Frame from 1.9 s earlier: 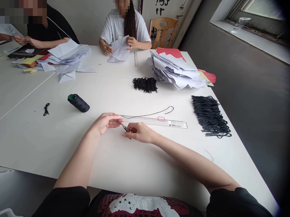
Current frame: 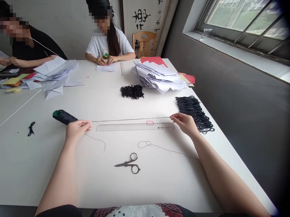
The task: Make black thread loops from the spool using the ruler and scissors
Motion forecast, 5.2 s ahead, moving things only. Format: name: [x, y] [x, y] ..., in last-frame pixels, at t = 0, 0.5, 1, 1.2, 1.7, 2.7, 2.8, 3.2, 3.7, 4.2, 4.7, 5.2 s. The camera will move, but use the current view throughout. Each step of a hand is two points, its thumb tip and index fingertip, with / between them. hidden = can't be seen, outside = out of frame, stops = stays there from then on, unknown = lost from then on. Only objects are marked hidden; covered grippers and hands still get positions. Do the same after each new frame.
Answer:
long folded black thread strand: [131, 119] [133, 122] [133, 123] [133, 123] [133, 123] [133, 123] [133, 123] [133, 123] [133, 123] [133, 124] [133, 124] [138, 124]
right hand: [170, 117]/[170, 119] [169, 126]/[170, 120] [167, 128]/[170, 123] [167, 129]/[170, 123] [167, 130]/[171, 123] [167, 130]/[170, 124] [167, 130]/[170, 124] [167, 130]/[171, 124] [167, 130]/[171, 124] [167, 130]/[171, 125] [165, 127]/[168, 121] [112, 128]/[109, 125]

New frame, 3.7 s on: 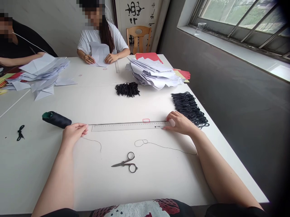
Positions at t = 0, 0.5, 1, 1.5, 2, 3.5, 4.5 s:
left hand: [88, 126]/[87, 126] [88, 127]/[86, 127] [88, 126]/[86, 127] [87, 126]/[85, 127] [87, 126]/[86, 127] [88, 125]/[87, 126] [94, 126]/[88, 121]
right hand: [163, 127]/[167, 122] [163, 127]/[168, 122] [162, 125]/[164, 119] [108, 128]/[104, 126] [97, 130]/[94, 125] [105, 133]/[102, 124] [122, 145]/[121, 132]

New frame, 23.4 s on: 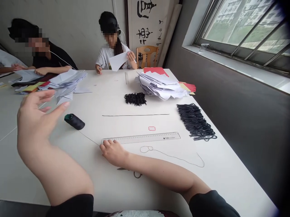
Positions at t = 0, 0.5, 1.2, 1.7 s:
black thread spool: [75, 122] [78, 117] [104, 107] [95, 107]
left hand: [71, 109]/[57, 94] [78, 110]/[75, 110] [99, 99]/[104, 99] [87, 101]/[92, 100]
right hand: [105, 154]/[104, 150] [104, 143]/[104, 139] [114, 120]/[120, 129] [210, 76]/[202, 94]

